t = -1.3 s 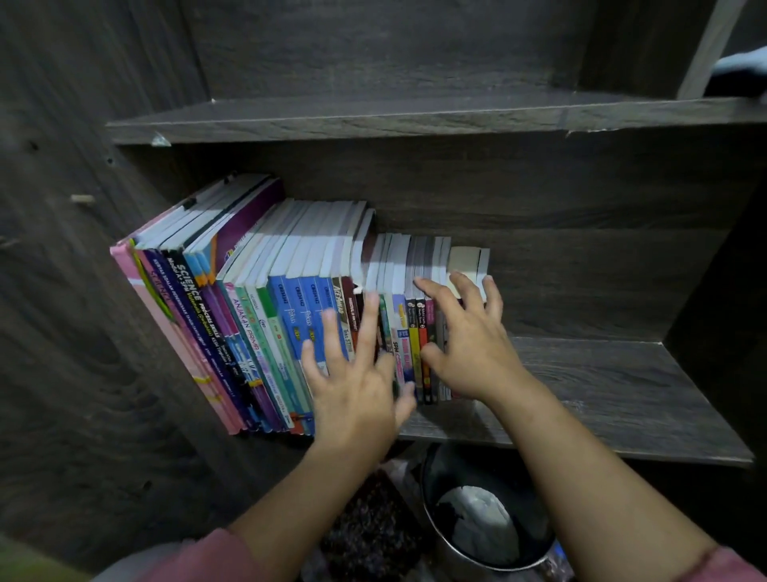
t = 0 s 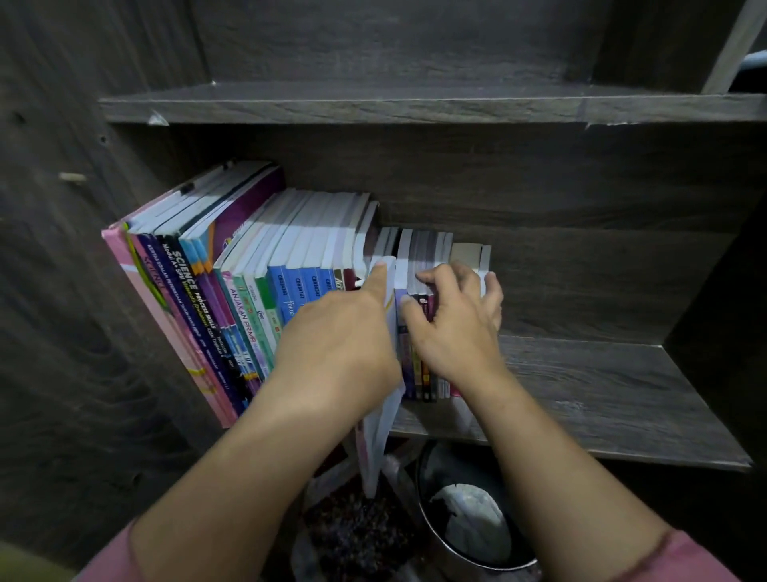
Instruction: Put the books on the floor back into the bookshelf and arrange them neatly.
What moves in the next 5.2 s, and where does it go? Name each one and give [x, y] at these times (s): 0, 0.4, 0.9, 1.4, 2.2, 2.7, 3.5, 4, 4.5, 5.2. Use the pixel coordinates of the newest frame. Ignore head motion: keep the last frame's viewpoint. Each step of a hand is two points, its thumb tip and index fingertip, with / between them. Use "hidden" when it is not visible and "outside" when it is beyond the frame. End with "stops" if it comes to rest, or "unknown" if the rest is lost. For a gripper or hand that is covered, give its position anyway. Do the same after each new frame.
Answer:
thin white paperback book: [379, 390] [340, 437] [369, 436] [405, 277] [379, 315] stops
bunch of small paperback books: [434, 306] [434, 306] [443, 306] [462, 313] [445, 329] [440, 332] [441, 332] [440, 325] stops
left hand: [375, 332]/[378, 237] [335, 358]/[364, 252] [363, 368]/[397, 263] [395, 324]/[403, 258] [402, 337]/[330, 257] [406, 328]/[330, 256] [388, 330]/[334, 278] [453, 362]/[436, 315] [637, 456]/[628, 424] [602, 449]/[600, 431]
right hand: [407, 295]/[419, 277] [378, 295]/[410, 274] [410, 303]/[451, 272] [430, 307]/[465, 262] [428, 398]/[463, 357] [427, 392]/[469, 324] [433, 391]/[457, 324] [519, 375]/[535, 330] [685, 555]/[674, 537] [604, 544]/[606, 546]

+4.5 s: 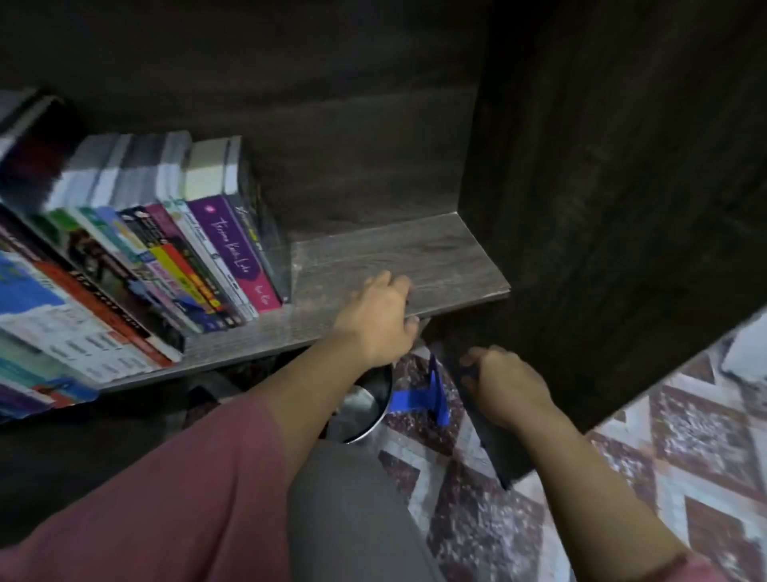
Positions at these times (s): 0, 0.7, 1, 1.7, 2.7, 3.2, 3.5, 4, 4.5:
blue metal bookend: [428, 398] [426, 392] [435, 424] [408, 305] [352, 249] [351, 250] [346, 253] [280, 231] [275, 235]
bunch of small paperback books: [198, 246] [198, 246] [198, 246] [198, 246] [198, 246] [224, 232] [222, 246] [222, 255] [215, 250]
left hand: [416, 311]/[411, 286] [400, 315]/[400, 300] [387, 318]/[394, 300] [220, 210]/[190, 170] [233, 172]/[103, 149] [269, 170]/[157, 184] [243, 161]/[168, 176] [231, 159]/[158, 169] [173, 183]/[140, 145]
right hand: [465, 374]/[461, 364] [437, 389]/[442, 390] [456, 375]/[450, 377] [422, 211]/[419, 215] [358, 218]/[369, 222] [355, 222]/[364, 221] [341, 224]/[345, 229] [263, 230]/[265, 207] [250, 232]/[255, 203]

